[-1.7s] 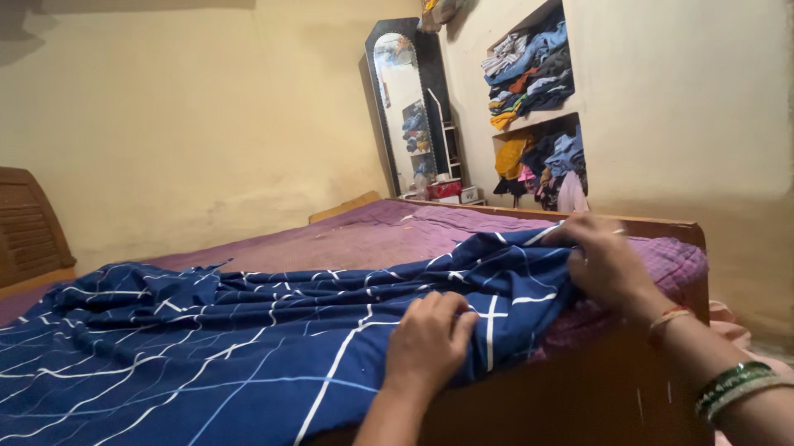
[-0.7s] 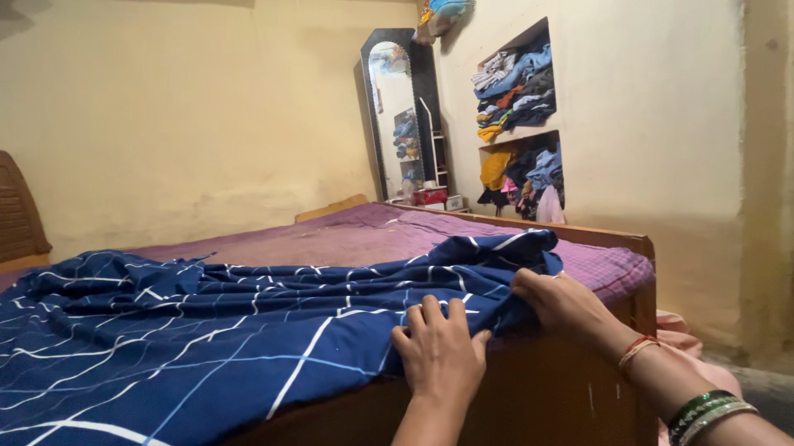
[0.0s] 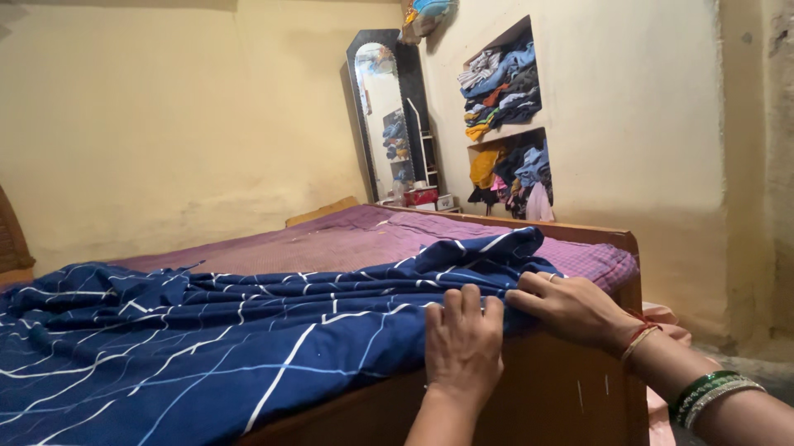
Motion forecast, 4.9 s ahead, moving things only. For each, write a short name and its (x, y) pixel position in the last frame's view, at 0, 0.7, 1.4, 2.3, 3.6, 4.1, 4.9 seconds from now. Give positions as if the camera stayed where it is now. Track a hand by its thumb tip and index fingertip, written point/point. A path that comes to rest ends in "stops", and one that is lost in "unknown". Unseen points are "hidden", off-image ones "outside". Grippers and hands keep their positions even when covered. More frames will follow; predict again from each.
blue checked bedsheet: (233, 334) (229, 335) (238, 334) (255, 341) (229, 339) (224, 334) (210, 340)
left hand: (487, 334)/(490, 308) (512, 339)/(490, 330) (502, 357)/(472, 363) (500, 341)/(464, 325) (446, 340)/(458, 304) (445, 355)/(439, 312) (385, 304)/(388, 308)
right hand: (534, 312)/(511, 294) (538, 320)/(517, 304) (547, 336)/(535, 324) (543, 345)/(537, 322) (528, 332)/(530, 325) (548, 284)/(549, 291) (407, 308)/(405, 308)

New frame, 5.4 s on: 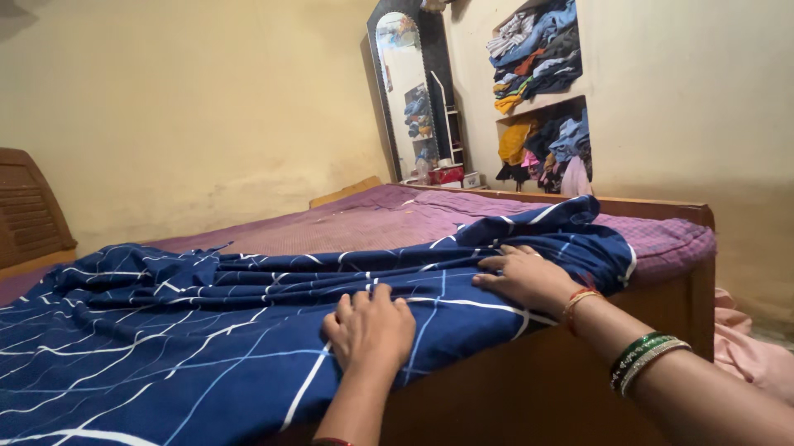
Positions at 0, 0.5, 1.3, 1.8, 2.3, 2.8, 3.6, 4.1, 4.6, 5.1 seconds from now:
blue checked bedsheet: (266, 318) (274, 313) (272, 316) (263, 319) (262, 322) (261, 320) (257, 312) (261, 299) (269, 294) (294, 282)
left hand: (398, 299)/(382, 289) (410, 302)/(383, 274) (411, 302)/(392, 289) (429, 289)/(413, 280) (436, 287)/(418, 276) (428, 282)/(413, 278) (465, 271)/(453, 257) (471, 261)/(460, 245) (473, 267)/(466, 241) (478, 268)/(471, 243)
right hand: (478, 288)/(471, 272) (511, 250)/(519, 247) (513, 251)/(521, 250) (505, 254)/(516, 252) (464, 270)/(483, 245) (499, 247)/(491, 240) (470, 245)/(491, 240) (517, 223)/(504, 195) (572, 207)/(574, 211) (638, 151)/(623, 146)

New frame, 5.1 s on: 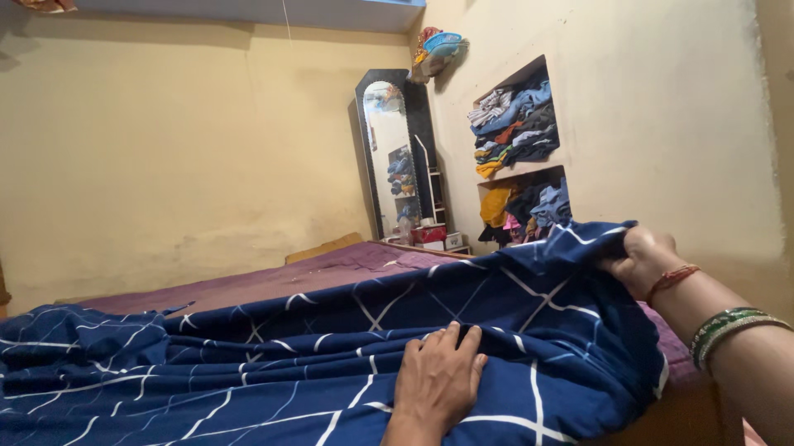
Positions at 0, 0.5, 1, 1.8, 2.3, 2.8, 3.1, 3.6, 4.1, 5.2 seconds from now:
blue checked bedsheet: (267, 372) (266, 374) (260, 378) (272, 384) (272, 398) (303, 418) (324, 409) (337, 393) (330, 396) (330, 413)
left hand: (483, 359)/(473, 328) (487, 362)/(478, 327) (491, 364)/(483, 325) (489, 376)/(480, 332) (491, 371)/(481, 330) (500, 375)/(489, 336) (511, 373)/(500, 335) (521, 361)/(535, 324) (641, 365)/(614, 343) (638, 369)/(607, 347)
right hand: (627, 235)/(611, 230) (670, 239)/(665, 238) (580, 291)/(591, 276) (645, 274)/(638, 266) (644, 304)/(640, 287) (644, 322)/(653, 300) (692, 302)/(688, 297) (700, 308)/(689, 288) (682, 315)/(694, 287) (736, 284)/(735, 279)

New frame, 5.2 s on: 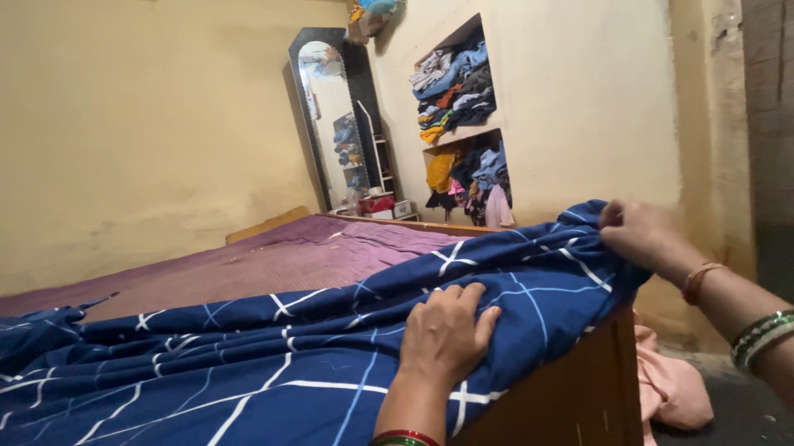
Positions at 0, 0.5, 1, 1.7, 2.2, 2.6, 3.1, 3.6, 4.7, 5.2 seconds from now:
blue checked bedsheet: (230, 368) (238, 375) (230, 379) (221, 365) (215, 363) (223, 363) (221, 357) (226, 351) (223, 369) (222, 365)
left hand: (498, 309)/(479, 292) (492, 313)/(475, 299) (489, 315)/(482, 313) (513, 342)/(518, 316) (527, 337)/(525, 338) (551, 358)/(551, 357) (550, 376)/(549, 375) (546, 380)/(532, 365) (547, 380)/(502, 346) (518, 357)/(507, 364)
right hand: (608, 230)/(609, 226) (606, 308)/(578, 283) (608, 307)/(581, 282) (614, 272)/(600, 272) (617, 274)/(606, 278) (612, 298)/(598, 294) (608, 320)/(591, 318) (608, 324)/(585, 310) (585, 319)/(571, 307) (579, 311)/(580, 302)

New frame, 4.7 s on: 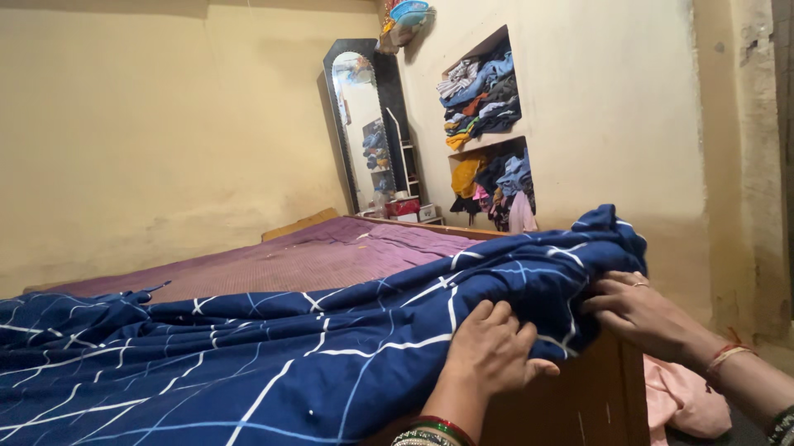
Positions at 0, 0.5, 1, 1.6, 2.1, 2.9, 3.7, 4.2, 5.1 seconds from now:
blue checked bedsheet: (254, 357) (253, 354) (242, 356) (236, 354) (230, 357) (210, 366) (204, 364) (198, 367) (201, 372)
left hand: (559, 371)/(516, 340) (531, 349)/(521, 355) (497, 306)/(511, 269) (489, 316)/(489, 290) (488, 320)/(485, 293) (412, 333)/(404, 313) (421, 348)/(420, 340) (420, 349)/(419, 336) (417, 378)/(412, 337)
right hand: (598, 316)/(584, 305) (592, 309)/(594, 301) (591, 310)/(595, 298) (593, 300)/(599, 264) (576, 303)/(554, 266) (577, 256)/(565, 240) (580, 315)/(563, 269) (531, 346)/(492, 286) (546, 302)/(523, 271)

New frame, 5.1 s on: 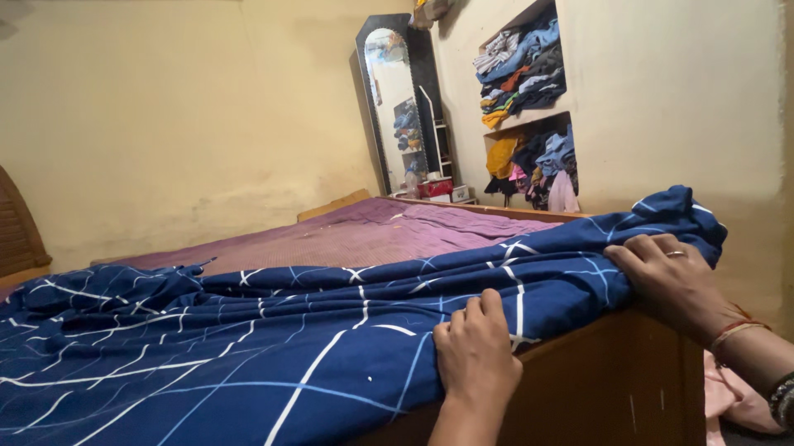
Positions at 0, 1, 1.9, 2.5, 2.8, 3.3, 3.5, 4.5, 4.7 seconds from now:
blue checked bedsheet: (292, 331) (315, 338) (333, 341) (324, 331) (327, 327) (327, 325) (328, 327) (331, 340) (333, 344)
left hand: (495, 349)/(490, 308) (515, 326)/(513, 302) (543, 341)/(522, 305) (518, 309)/(512, 291) (520, 309)/(516, 298) (543, 335)/(523, 312) (552, 347)/(518, 310) (461, 307)/(429, 295) (409, 318)/(373, 320)
right hand: (634, 279)/(608, 246) (685, 262)/(669, 243) (562, 347)/(527, 288) (555, 317)/(530, 282) (550, 330)/(533, 285) (566, 332)/(537, 290) (563, 305)/(532, 297) (509, 308)/(495, 300) (511, 310)/(497, 301)

